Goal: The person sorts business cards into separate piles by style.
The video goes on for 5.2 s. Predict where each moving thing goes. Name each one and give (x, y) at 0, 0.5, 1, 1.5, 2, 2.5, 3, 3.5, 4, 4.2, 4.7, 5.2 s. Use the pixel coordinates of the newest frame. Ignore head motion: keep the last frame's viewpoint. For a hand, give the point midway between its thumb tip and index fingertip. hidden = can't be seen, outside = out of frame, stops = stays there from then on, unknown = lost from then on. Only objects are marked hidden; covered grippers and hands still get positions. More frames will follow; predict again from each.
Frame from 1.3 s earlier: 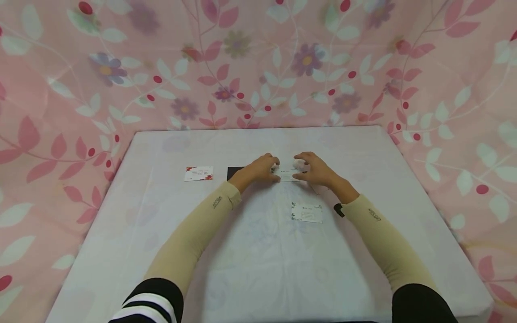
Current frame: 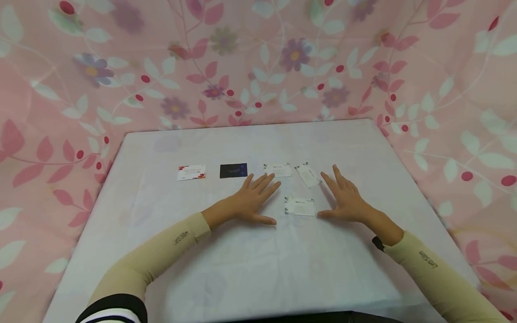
white business card with green leaf corners: (300, 206) (300, 206) (300, 206) (300, 206) (300, 207) (292, 203) (285, 198) (280, 184) (280, 171) stops
left hand: (277, 203) (291, 206) (290, 210) (290, 211) (289, 209) (284, 204) (277, 200) (273, 186) (271, 172) stops
right hand: (319, 195) (308, 206) (306, 208) (305, 209) (303, 202) (297, 199) (291, 201) (287, 187) (285, 172) stops

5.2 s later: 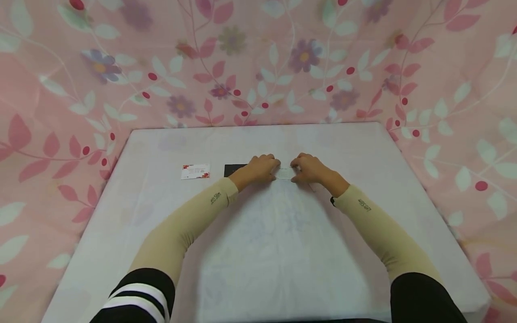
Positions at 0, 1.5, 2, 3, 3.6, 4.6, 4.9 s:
left hand: (276, 172) (273, 174) (273, 174) (278, 180) (274, 203) (305, 170) (310, 170)
right hand: (290, 174) (289, 172) (289, 173) (310, 173) (328, 189) (318, 181) (316, 182)

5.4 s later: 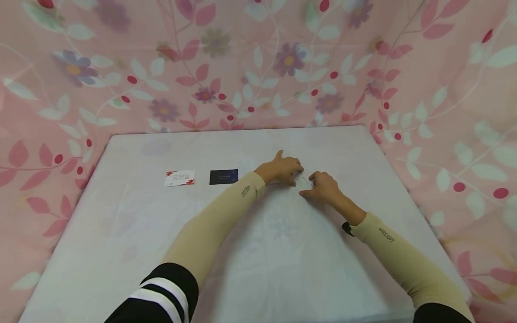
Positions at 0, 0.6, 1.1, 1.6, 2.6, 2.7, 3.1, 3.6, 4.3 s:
white business card with green leaf corners: (303, 180) (305, 182) (307, 182) (299, 187) (273, 187) (272, 187) (270, 175) stops
left hand: (299, 179) (301, 178) (299, 180) (290, 186) (265, 194) (265, 193) (262, 179) stops
right hand: (304, 187) (308, 180) (315, 177) (307, 182) (280, 196) (280, 195) (277, 181) stops

